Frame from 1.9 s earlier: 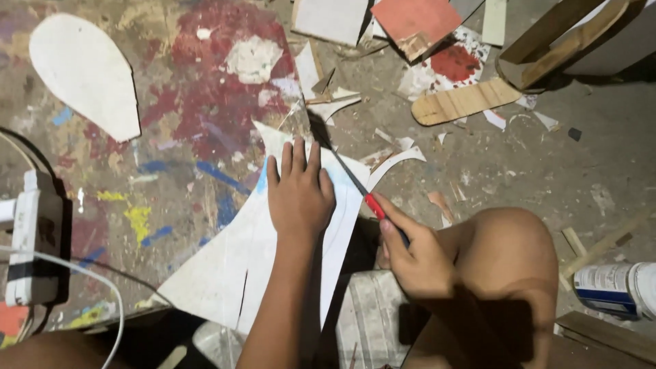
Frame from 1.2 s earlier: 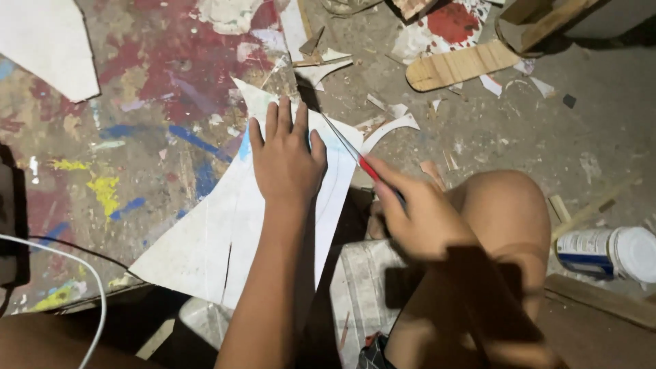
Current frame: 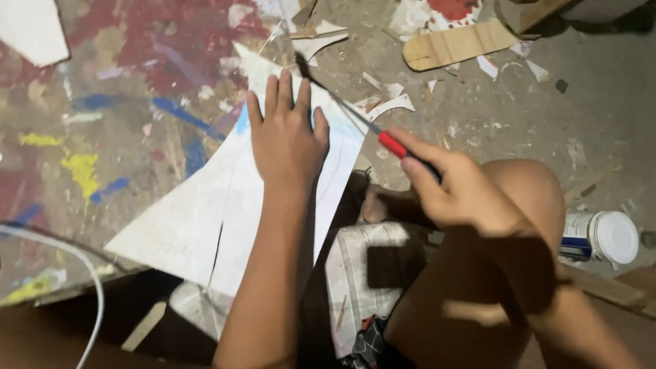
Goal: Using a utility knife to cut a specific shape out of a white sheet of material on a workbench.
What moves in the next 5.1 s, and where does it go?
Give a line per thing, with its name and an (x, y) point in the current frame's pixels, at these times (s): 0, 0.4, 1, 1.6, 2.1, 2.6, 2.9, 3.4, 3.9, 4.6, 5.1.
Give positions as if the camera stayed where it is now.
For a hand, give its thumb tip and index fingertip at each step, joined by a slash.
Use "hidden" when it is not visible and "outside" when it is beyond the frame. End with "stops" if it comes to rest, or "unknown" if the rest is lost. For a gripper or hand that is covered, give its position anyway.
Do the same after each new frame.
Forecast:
thin-bladed saw knife with red and black handle: (381, 136) (343, 102) (346, 109) (394, 153) (395, 159) (391, 167) (387, 162) (340, 109) (406, 150) (418, 196) (421, 163)
white board with curved edge and blue paint marks: (254, 184) (253, 186) (250, 182) (255, 185) (258, 185) (256, 183) (257, 177) (252, 180) (262, 183) (268, 188) (268, 182)
left hand: (319, 108)/(305, 77) (322, 109)/(309, 78) (323, 109)/(307, 77) (317, 107)/(305, 79) (317, 106)/(304, 78) (318, 104)/(304, 76) (320, 104)/(305, 76) (321, 109)/(307, 78) (313, 99)/(297, 71) stops
right hand: (406, 161)/(387, 124) (362, 112)/(349, 87) (363, 129)/(356, 103) (420, 189)/(411, 150) (423, 199)/(404, 158) (412, 205)/(396, 168) (408, 199)/(392, 160) (353, 126)/(340, 101) (424, 189)/(417, 148) (446, 239)/(426, 198) (473, 218)/(446, 168)

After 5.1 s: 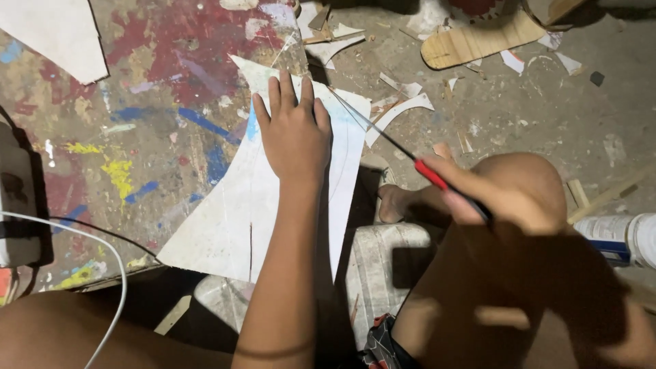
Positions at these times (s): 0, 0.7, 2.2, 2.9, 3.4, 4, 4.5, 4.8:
thin-bladed saw knife with red and black handle: (418, 163) (373, 132) (407, 149) (411, 152) (343, 104) (327, 101) (382, 44) (500, 12)
white board with curved edge and blue paint marks: (279, 184) (280, 183) (279, 183) (281, 180) (282, 184) (278, 193) (285, 194) (281, 198)
left hand: (318, 102)/(305, 78) (319, 102)/(305, 77) (320, 105)/(304, 79) (319, 100)/(303, 76) (321, 100)/(306, 75) (307, 104)/(289, 80) (318, 109)/(303, 84) (322, 132)/(305, 96)
right hand: (469, 216)/(444, 168) (393, 154)/(375, 122) (441, 182)/(420, 147) (442, 186)/(421, 147) (354, 116)/(347, 93) (341, 121)/(334, 94) (390, 66)/(387, 47) (490, 44)/(504, 13)

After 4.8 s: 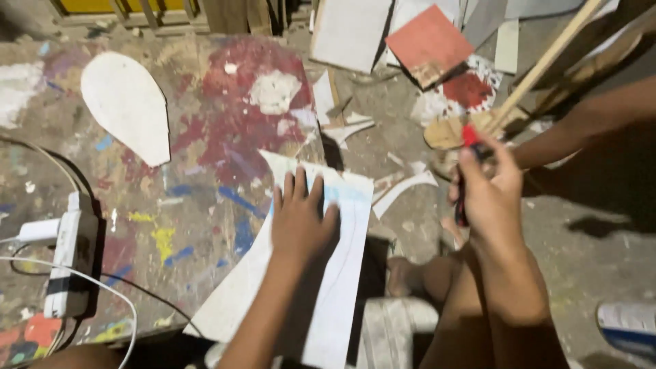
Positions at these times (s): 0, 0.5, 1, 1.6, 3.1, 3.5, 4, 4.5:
thin-bladed saw knife with red and black handle: (468, 131) (428, 139) (406, 142) (366, 152) (397, 222) (406, 214) (406, 217) (405, 225)
white board with curved edge and blue paint marks: (295, 264) (311, 232) (308, 233) (296, 232) (290, 238) (292, 233) stops
left hand: (334, 209)/(322, 178) (333, 246)/(327, 206) (345, 261)/(344, 242) (360, 290)/(331, 237) (355, 245)/(336, 198) stops
right hand: (463, 153)/(473, 131) (430, 171)/(434, 142) (412, 177)/(413, 147) (372, 186)/(372, 156) (426, 256)/(406, 223) (438, 249)/(419, 214) (434, 259)/(417, 224) (437, 261)/(421, 228)

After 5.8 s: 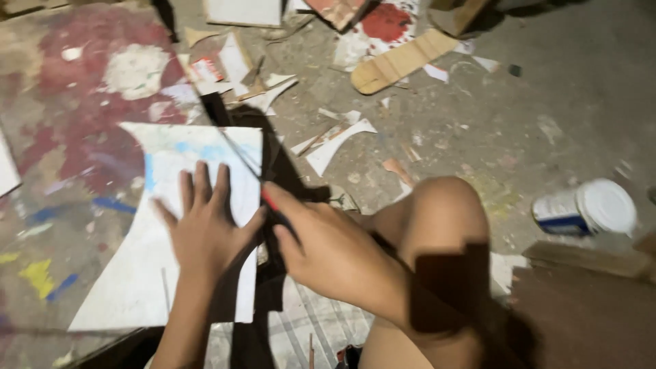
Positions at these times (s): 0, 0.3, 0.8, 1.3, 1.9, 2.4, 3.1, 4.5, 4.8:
thin-bladed saw knife with red and black handle: (263, 189) (276, 196) (270, 186) (257, 178) (255, 170) (255, 163) (253, 160) (244, 175) (246, 180)
white board with curved edge and blue paint marks: (184, 231) (186, 230) (186, 229) (184, 225) (186, 219) (188, 217) (193, 222) (198, 225) (196, 231)
left hand: (267, 209)/(223, 164) (262, 200)/(220, 161) (264, 201)/(220, 161) (268, 200)/(224, 159) (268, 185)/(218, 146) (271, 184)/(224, 146) (273, 182)/(220, 146) (257, 178)/(213, 148) (261, 177)/(209, 147)
right hand: (282, 230)/(265, 186) (302, 241)/(281, 194) (294, 229)/(276, 187) (277, 218)/(263, 182) (276, 218)/(259, 176) (275, 200)/(259, 164) (275, 197)/(257, 166) (271, 220)/(250, 179) (271, 213)/(251, 177)

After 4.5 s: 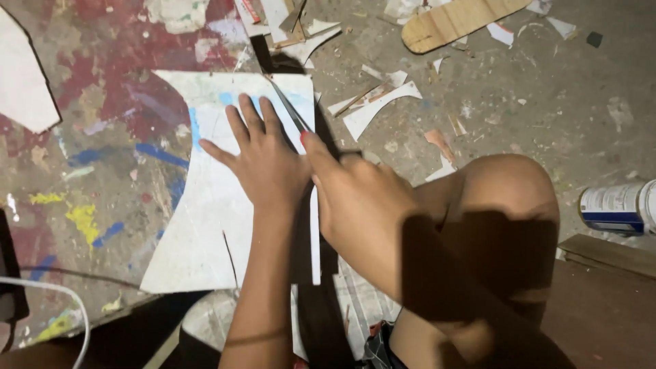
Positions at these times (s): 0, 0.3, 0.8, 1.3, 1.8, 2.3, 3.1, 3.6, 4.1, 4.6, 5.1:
thin-bladed saw knife with red and black handle: (304, 135) (306, 142) (311, 143) (310, 150) (278, 114) (276, 98) (275, 92) (272, 100) (277, 141) (312, 161) (314, 156)
left hand: (306, 139)/(261, 100) (310, 138)/(257, 99) (318, 136)/(257, 99) (320, 140)/(258, 100) (297, 138)/(256, 102) (297, 131)/(260, 99) (291, 124)/(263, 99) (291, 128)/(262, 97) (305, 136)/(254, 94) (320, 140)/(255, 96) (315, 137)/(262, 96)
right hand: (331, 191)/(310, 141) (332, 183)/(310, 139) (337, 181)/(313, 137) (337, 194)/(312, 138) (302, 154)/(282, 116) (293, 131)/(276, 106) (288, 123)/(277, 100) (287, 138)/(273, 104) (307, 203)/(280, 153) (348, 219)/(319, 163) (341, 208)/(321, 161)

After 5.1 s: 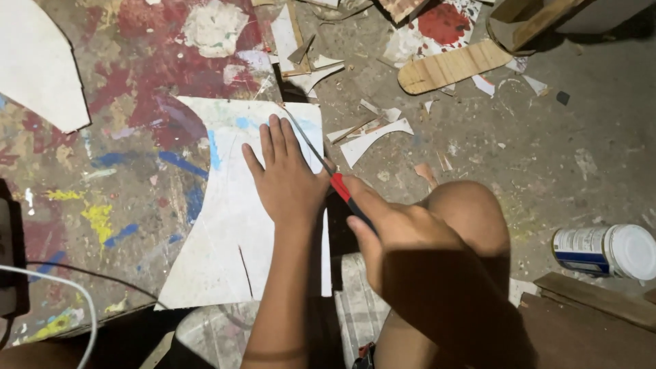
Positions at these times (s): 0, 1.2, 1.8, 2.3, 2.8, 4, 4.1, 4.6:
thin-bladed saw knife with red and black handle: (335, 177) (291, 121) (312, 147) (316, 149) (360, 165) (292, 108) (294, 116) (321, 142)
white board with curved edge and blue paint marks: (256, 203) (257, 208) (256, 203) (256, 206) (257, 202) (269, 204) stops
left hand: (326, 161)/(282, 120) (318, 174)/(289, 124) (321, 173)/(285, 123) (325, 163)/(282, 124) (333, 164)/(285, 121) (308, 161)/(294, 123) (306, 160)/(297, 123) (299, 154)/(290, 122)
right hand: (356, 225)/(340, 182) (296, 134)/(293, 121) (318, 166)/(315, 144) (327, 169)/(319, 146) (390, 200)/(379, 159) (293, 122)/(288, 118) (293, 126)/(288, 121) (341, 168)/(329, 140)

